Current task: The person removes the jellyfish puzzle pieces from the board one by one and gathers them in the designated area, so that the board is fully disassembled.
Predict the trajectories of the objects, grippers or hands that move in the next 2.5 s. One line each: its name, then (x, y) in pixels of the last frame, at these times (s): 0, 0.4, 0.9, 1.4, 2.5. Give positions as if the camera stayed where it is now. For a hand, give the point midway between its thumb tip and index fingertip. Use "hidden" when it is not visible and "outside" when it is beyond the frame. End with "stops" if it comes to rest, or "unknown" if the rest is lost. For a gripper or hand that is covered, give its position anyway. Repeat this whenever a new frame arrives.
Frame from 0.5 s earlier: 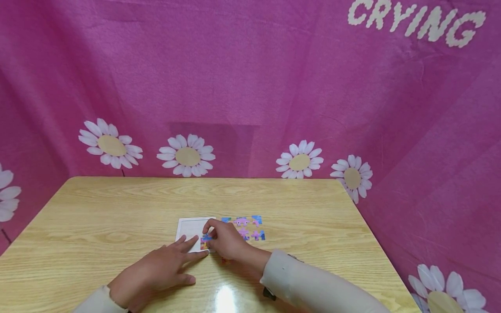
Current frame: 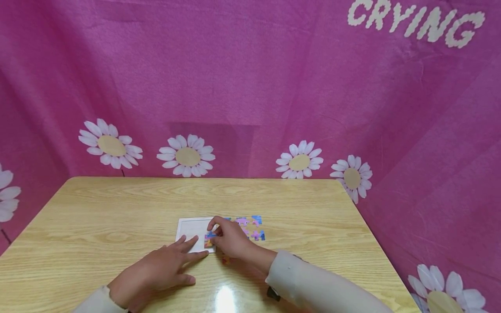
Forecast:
blue and orange jellyfish puzzle piece: (210, 240) (215, 240) (224, 239) (233, 241) (260, 246)
right hand: (215, 233) (219, 232) (228, 231) (238, 233) (262, 238)

